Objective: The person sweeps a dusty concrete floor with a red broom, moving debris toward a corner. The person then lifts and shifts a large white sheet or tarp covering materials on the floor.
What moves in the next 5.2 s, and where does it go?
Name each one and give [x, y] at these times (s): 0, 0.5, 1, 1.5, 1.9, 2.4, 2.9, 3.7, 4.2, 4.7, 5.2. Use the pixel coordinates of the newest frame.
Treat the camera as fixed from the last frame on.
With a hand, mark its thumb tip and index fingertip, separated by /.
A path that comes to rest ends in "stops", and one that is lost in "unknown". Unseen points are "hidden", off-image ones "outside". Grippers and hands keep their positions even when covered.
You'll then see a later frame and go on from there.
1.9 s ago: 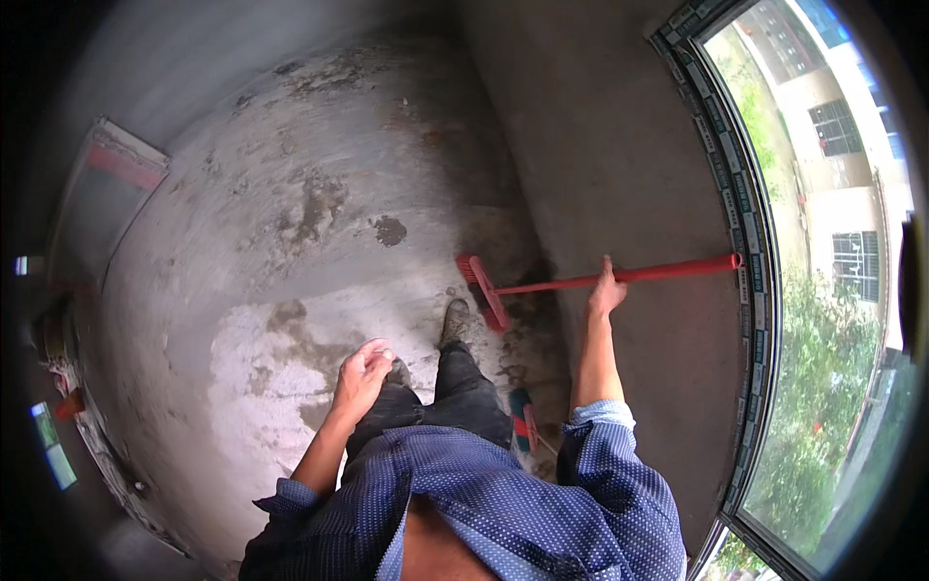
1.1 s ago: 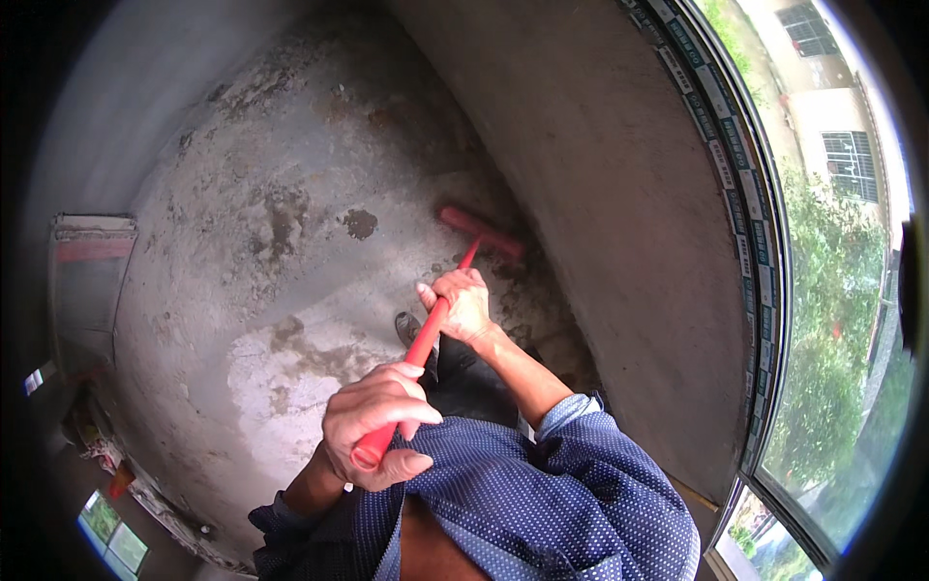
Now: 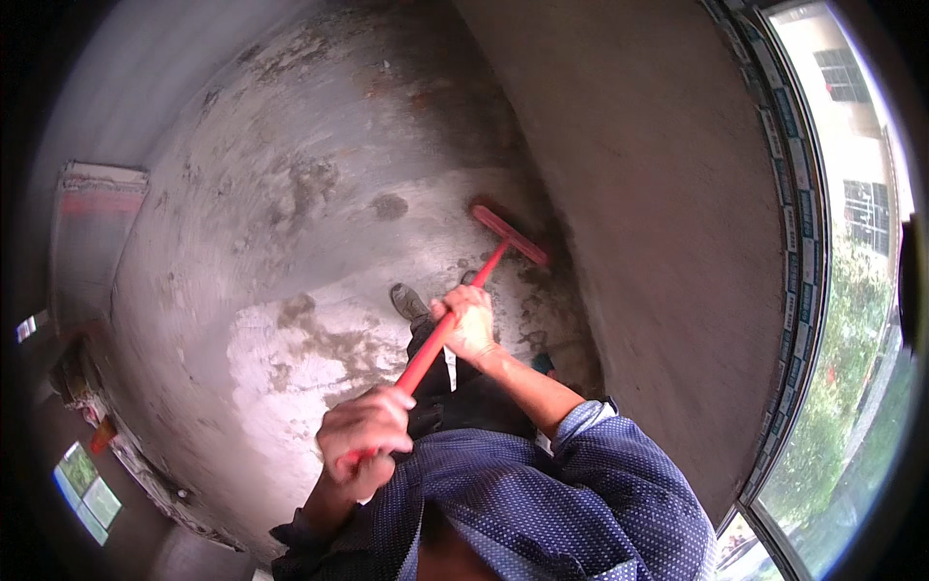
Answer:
red broom: [447, 322] [277, 330] [289, 271] [384, 183] [356, 97] [355, 96] [437, 130] [441, 139] [434, 125] [433, 117] [393, 87]
left hand: [400, 447]/[404, 443] [261, 418]/[263, 421] [239, 468]/[235, 447] [315, 244]/[318, 251] [227, 145]/[220, 161] [337, 123]/[333, 129] [325, 123]/[331, 135] [330, 103]/[330, 114] [244, 89]/[234, 117] [337, 94]/[330, 115] [267, 119]/[253, 149]
right hand: [435, 307]/[447, 311] [280, 339]/[289, 336] [322, 284]/[322, 256] [402, 176]/[400, 179] [346, 148]/[365, 149] [351, 124]/[353, 123] [435, 165]/[440, 164] [443, 169]/[450, 168] [403, 160]/[406, 170] [432, 141]/[428, 143] [401, 113]/[399, 114]

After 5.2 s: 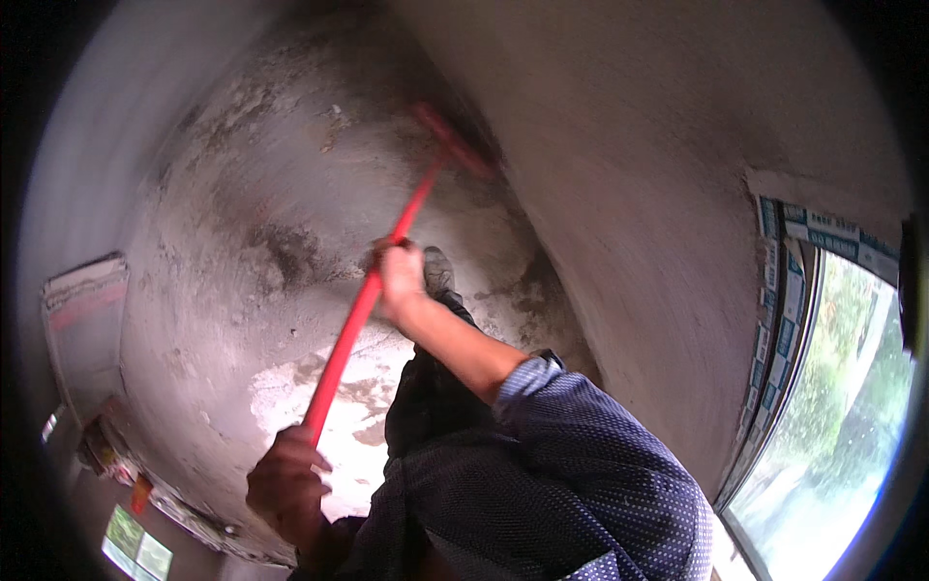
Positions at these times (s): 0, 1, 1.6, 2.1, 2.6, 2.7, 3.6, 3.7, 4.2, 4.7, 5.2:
red broom: [376, 276] [336, 377] [259, 433] [330, 435] [295, 450] [297, 461] [346, 455] [314, 461] [260, 494] [309, 487] [262, 499]
left hand: [329, 491]/[322, 492] [282, 515]/[289, 524] [287, 529]/[292, 528] [297, 540]/[302, 535] [339, 547]/[337, 545] [348, 565]/[347, 560] [324, 543]/[332, 538] [309, 545]/[314, 543] [306, 558]/[304, 559] [293, 558]/[293, 557] [305, 557]/[301, 554]
right hand: [382, 244]/[380, 243] [356, 331]/[357, 336] [267, 411]/[269, 412] [359, 383]/[364, 387] [299, 425]/[303, 426] [301, 433]/[305, 434] [358, 411]/[360, 410] [325, 428]/[328, 429] [264, 471]/[268, 472] [339, 432]/[343, 438] [268, 464]/[270, 468]

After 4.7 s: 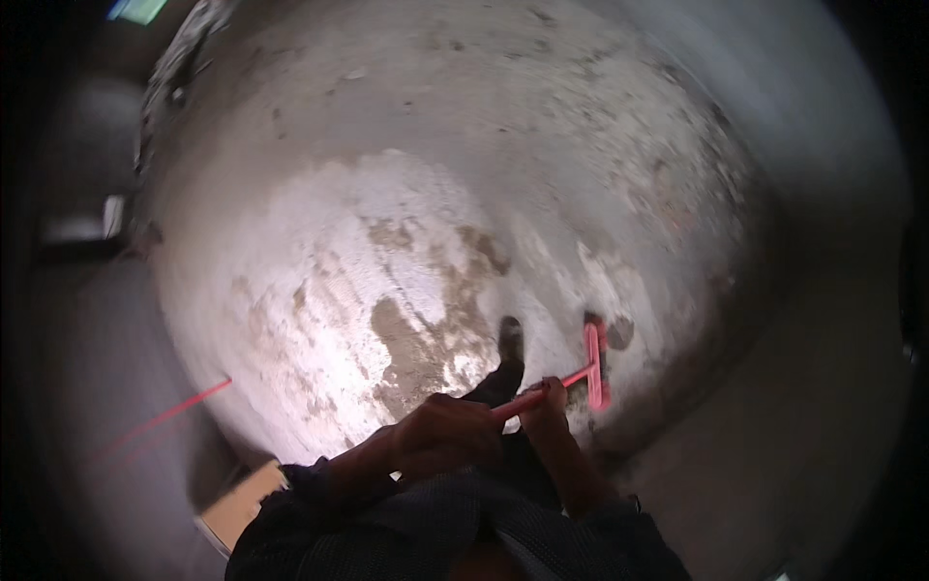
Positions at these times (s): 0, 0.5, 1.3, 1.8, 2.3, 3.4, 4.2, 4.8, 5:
red broom: [541, 394] [463, 284] [544, 282] [564, 225] [581, 296] [455, 245] [442, 269] [428, 187] [528, 237]
left hand: [476, 457]/[486, 459] [514, 486]/[504, 471] [538, 377]/[546, 375] [603, 420]/[613, 397] [566, 329]/[574, 334] [367, 271]/[383, 268] [291, 254]/[295, 268] [310, 311]/[316, 295] [407, 281]/[398, 283]
right hand: [545, 374]/[544, 383] [466, 258]/[466, 266] [527, 274]/[529, 284] [534, 228]/[541, 245] [569, 296]/[572, 304] [466, 257]/[470, 261] [459, 291]/[460, 302] [424, 204]/[423, 219] [529, 248]/[530, 259]

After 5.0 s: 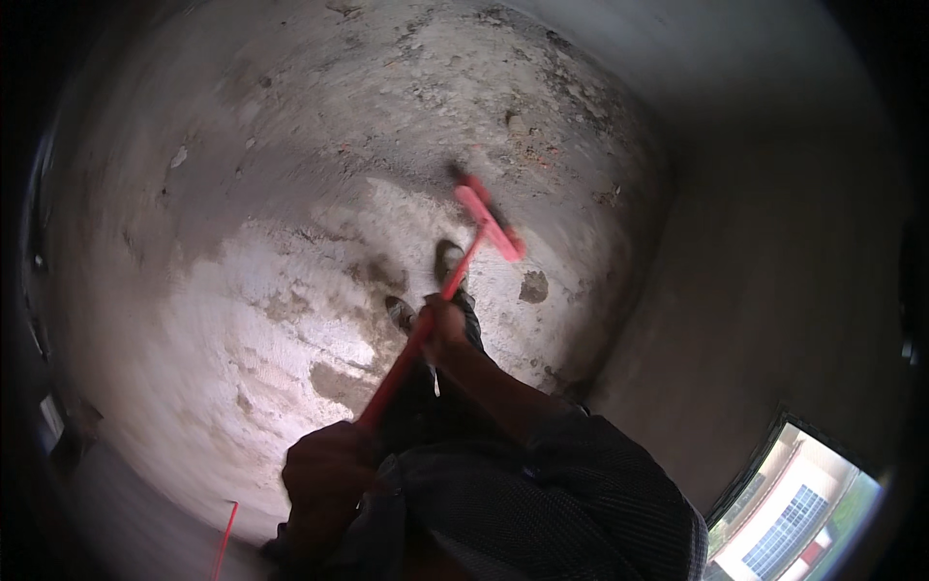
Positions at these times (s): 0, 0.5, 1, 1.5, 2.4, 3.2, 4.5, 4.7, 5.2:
red broom: [428, 320] [413, 233] [418, 177] [404, 199] [339, 218] [558, 231] [559, 141] [605, 138] [710, 226]
left hand: [379, 477]/[371, 476] [352, 317]/[359, 321] [548, 351]/[510, 351] [456, 265]/[451, 272] [274, 280]/[279, 298] [549, 234]/[558, 240] [665, 196]/[650, 192] [743, 217]/[719, 206] [763, 242]/[761, 244]
right hand: [426, 295]/[432, 306] [391, 236]/[392, 243] [368, 197]/[372, 211] [371, 216]/[377, 222] [325, 234]/[326, 245] [532, 238]/[531, 244] [490, 145]/[490, 155] [520, 130]/[517, 141] [668, 219]/[665, 221]

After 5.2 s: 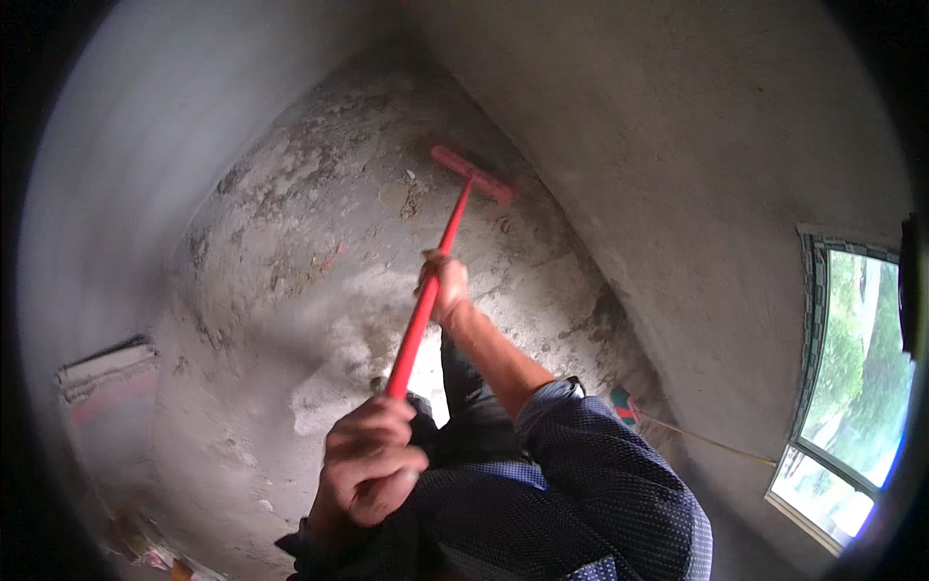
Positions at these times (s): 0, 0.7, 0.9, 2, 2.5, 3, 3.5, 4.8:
red broom: [431, 286] [460, 150] [484, 136] [436, 183] [555, 220] [505, 207] [492, 230] [298, 375]
left hand: [412, 461]/[416, 459] [626, 249]/[582, 233] [509, 175]/[498, 199] [513, 171]/[500, 203] [586, 272]/[575, 280] [669, 365]/[659, 327] [548, 262]/[546, 284] [317, 451]/[328, 466]
right hand: [430, 250]/[429, 257] [405, 174]/[404, 184] [447, 147]/[445, 155] [388, 206]/[390, 218] [515, 230]/[512, 239] [432, 223]/[437, 236] [447, 241]/[446, 254] [291, 385]/[301, 384]

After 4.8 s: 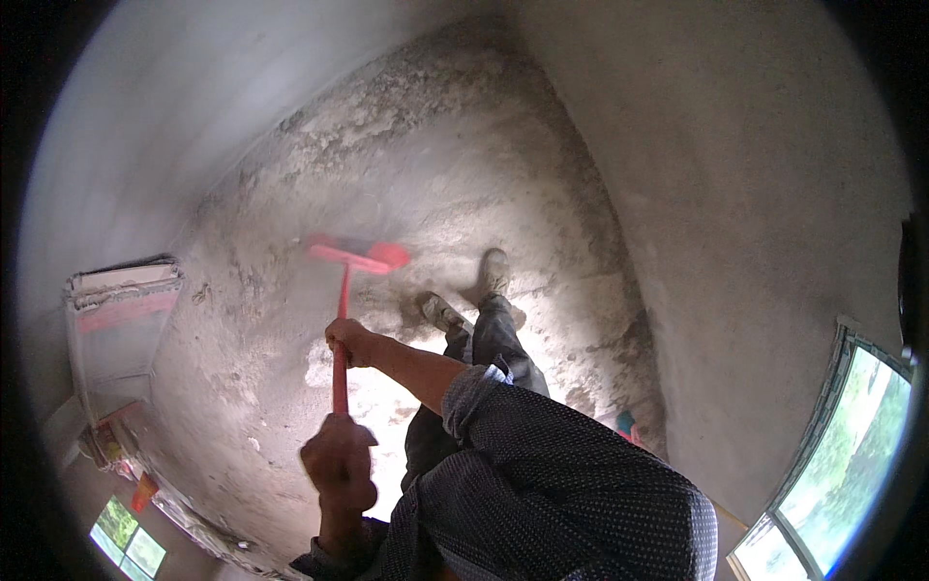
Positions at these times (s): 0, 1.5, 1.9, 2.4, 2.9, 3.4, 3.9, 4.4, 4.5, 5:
red broom: [340, 341] [394, 418] [491, 406] [341, 427] [463, 250] [396, 112] [454, 7] outside outside [333, 57]
left hand: [363, 433]/[369, 448] outside [449, 537]/[455, 540] [407, 567]/[402, 571] [432, 424]/[424, 426] [397, 127]/[382, 122] outside outside outside outside
right hand: [323, 345]/[333, 346] [369, 383]/[375, 386] [477, 363]/[482, 367] [338, 385]/[346, 386] [467, 210]/[473, 219] [381, 151]/[390, 155] [437, 41]/[444, 44] [406, 22]/[412, 26] [431, 13]/[436, 17] [307, 123]/[318, 130]

